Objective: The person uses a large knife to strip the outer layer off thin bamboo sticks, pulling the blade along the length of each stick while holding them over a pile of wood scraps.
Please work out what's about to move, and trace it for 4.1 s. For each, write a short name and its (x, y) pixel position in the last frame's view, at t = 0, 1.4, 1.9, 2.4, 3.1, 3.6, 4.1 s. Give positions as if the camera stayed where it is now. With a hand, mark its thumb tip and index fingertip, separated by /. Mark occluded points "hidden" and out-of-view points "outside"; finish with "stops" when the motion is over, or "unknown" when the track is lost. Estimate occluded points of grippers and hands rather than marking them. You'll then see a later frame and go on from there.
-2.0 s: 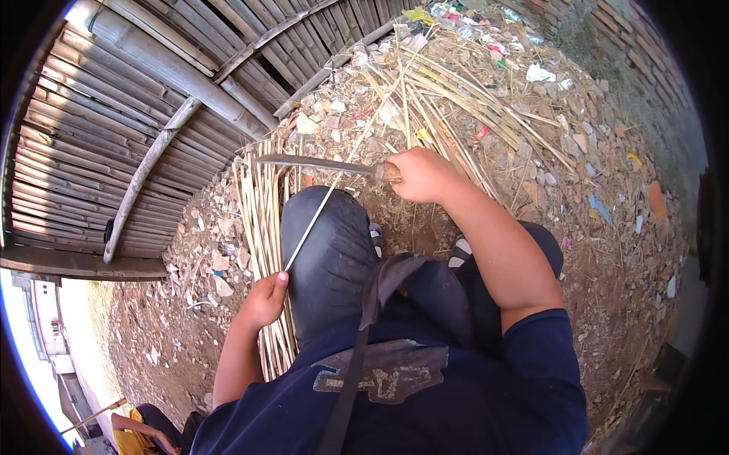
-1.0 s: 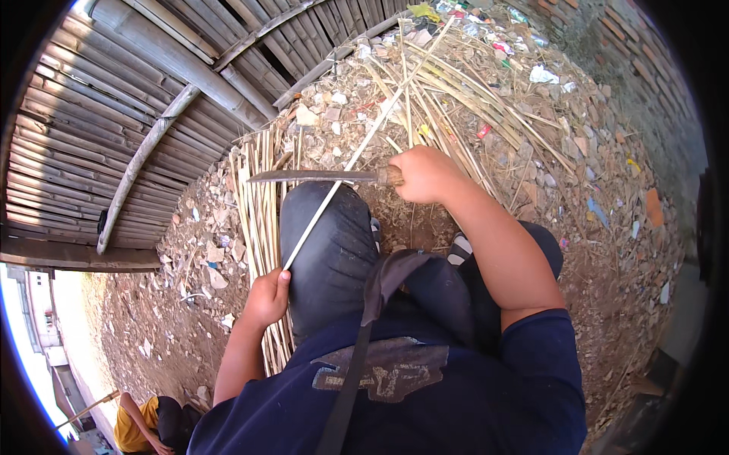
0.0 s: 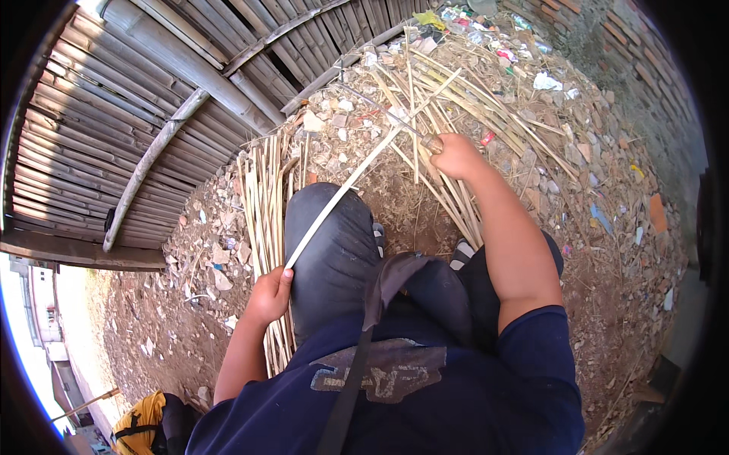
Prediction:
large knife with wooden handle: (393, 117) (355, 156) (396, 148) (393, 125) (346, 169) (351, 183) (344, 182)
right hand: (431, 160)/(432, 151) (416, 183)/(413, 169) (425, 176)/(420, 165) (440, 164)/(439, 157) (410, 188)/(410, 176) (418, 190)/(414, 177) (408, 193)/(402, 183)

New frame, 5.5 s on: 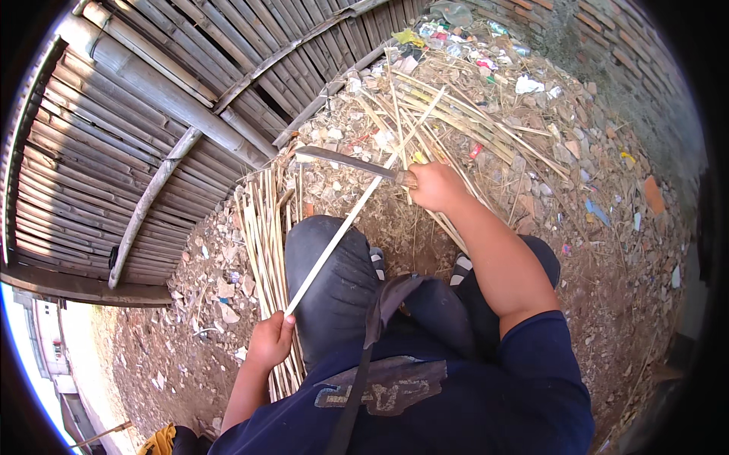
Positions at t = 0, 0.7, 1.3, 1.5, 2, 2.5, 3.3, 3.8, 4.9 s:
large knife with wooden handle: (361, 165) (340, 203) (363, 148) (361, 154) (355, 152) (357, 156) (355, 188) (339, 161) (347, 159)
thin pale bamboo strip: (363, 199) (355, 191) (344, 186) (346, 183) (349, 172) (348, 177) (346, 220) (354, 186) (352, 184)
left hand: (292, 316)/(285, 328) (284, 323)/(278, 336) (275, 312)/(271, 316) (286, 303)/(280, 306) (288, 302)/(283, 316) (285, 301)/(282, 311) (291, 292)/(283, 300) (293, 289)/(289, 300) (296, 284)/(289, 295)
right hand: (417, 192)/(415, 182) (402, 203)/(397, 191) (424, 176)/(424, 165) (424, 172)/(424, 164) (422, 163)/(423, 163) (421, 168)/(423, 163) (414, 205)/(419, 190) (399, 185)/(405, 173) (403, 194)/(404, 180)

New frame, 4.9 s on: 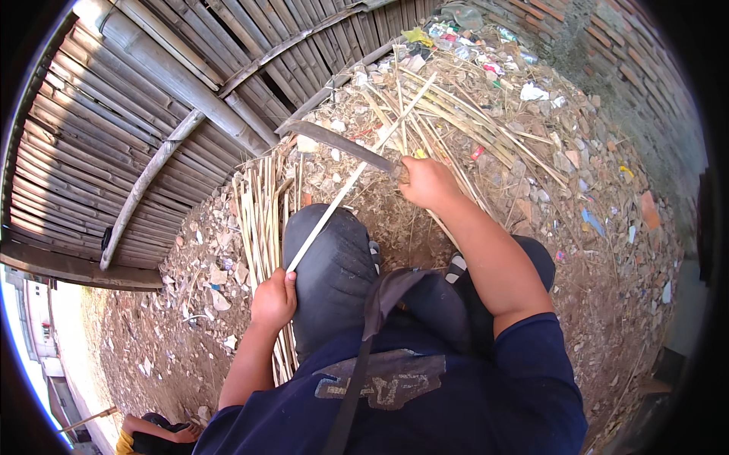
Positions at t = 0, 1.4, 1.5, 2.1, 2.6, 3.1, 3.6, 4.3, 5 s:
large knife with wooden handle: (353, 149) (363, 168) (362, 159) (361, 155) (366, 160) (341, 197) (338, 205) (366, 164) (364, 148)
thin pale bamboo strip: (357, 174) (354, 199) (358, 190) (358, 188) (352, 185) (355, 180) (358, 181) (361, 199) (361, 183)
left hand: (293, 271)/(285, 281) (292, 281)/(284, 288) (293, 280)/(284, 287) (293, 278)/(283, 285) (284, 269)/(283, 283) (291, 282)/(280, 295) (292, 288)/(283, 298) stops
right hand: (406, 188)/(408, 174) (418, 193)/(415, 180) (415, 191)/(413, 178) (412, 192)/(412, 180) (417, 189)/(415, 177) (408, 208)/(402, 197) (407, 205)/(403, 194) (423, 193)/(417, 181) (414, 189)/(413, 178)

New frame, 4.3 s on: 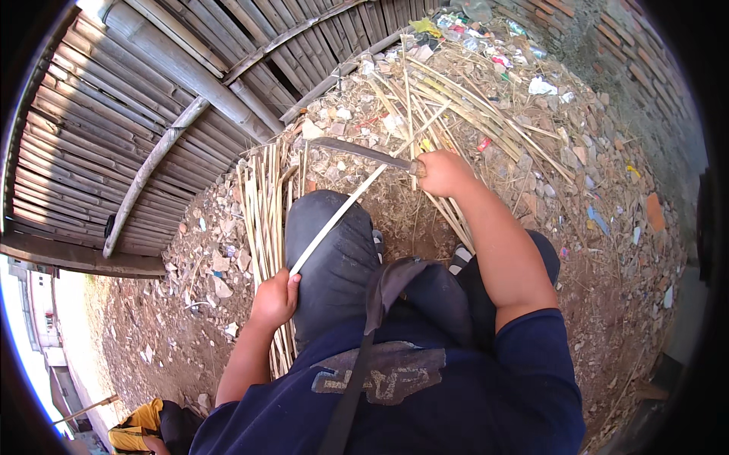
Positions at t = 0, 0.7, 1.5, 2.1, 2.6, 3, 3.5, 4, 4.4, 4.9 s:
large knife with wooden handle: (368, 152) (365, 136) (368, 143) (361, 135) (358, 134) (374, 86) (409, 55) (482, 29) (357, 148) (342, 185)
thin pale bamboo strip: (362, 188) (363, 171) (359, 174) (360, 157) (361, 155) (377, 119) (403, 96) (377, 88) (358, 152) (354, 180)
left hand: (296, 277)/(286, 285) (297, 277)/(288, 283) (292, 277)/(282, 288) (293, 275)/(289, 287) (295, 276)/(293, 296) (307, 256)/(307, 281) (337, 230)/(334, 254) (311, 212)/(309, 242) (305, 270)/(307, 286) (293, 285)/(298, 307)
right hand: (425, 182)/(419, 169) (416, 178)/(416, 167) (429, 170)/(425, 154) (424, 162)/(423, 147) (420, 159)/(421, 149) (434, 126)/(441, 118) (456, 108)/(465, 100) (485, 97)/(499, 88) (426, 157)/(425, 145) (405, 192)/(402, 180)

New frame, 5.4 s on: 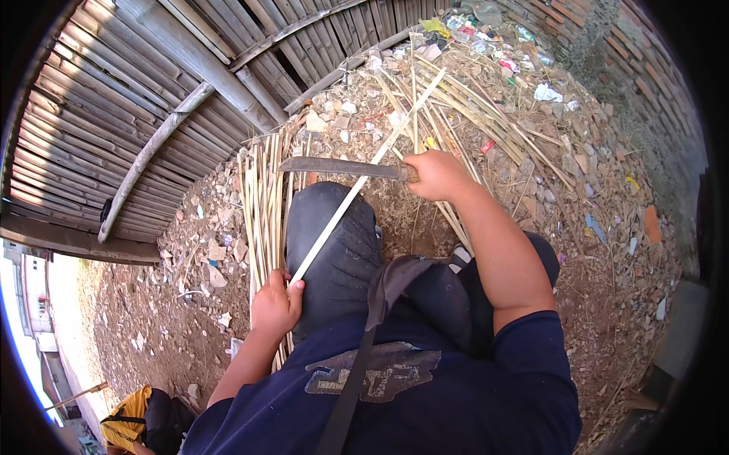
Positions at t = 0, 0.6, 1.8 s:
large knife with wooden handle: (354, 168) (376, 146) (369, 144)
right hand: (418, 185)/(411, 170) (429, 175)/(424, 159) (428, 177)/(422, 160)

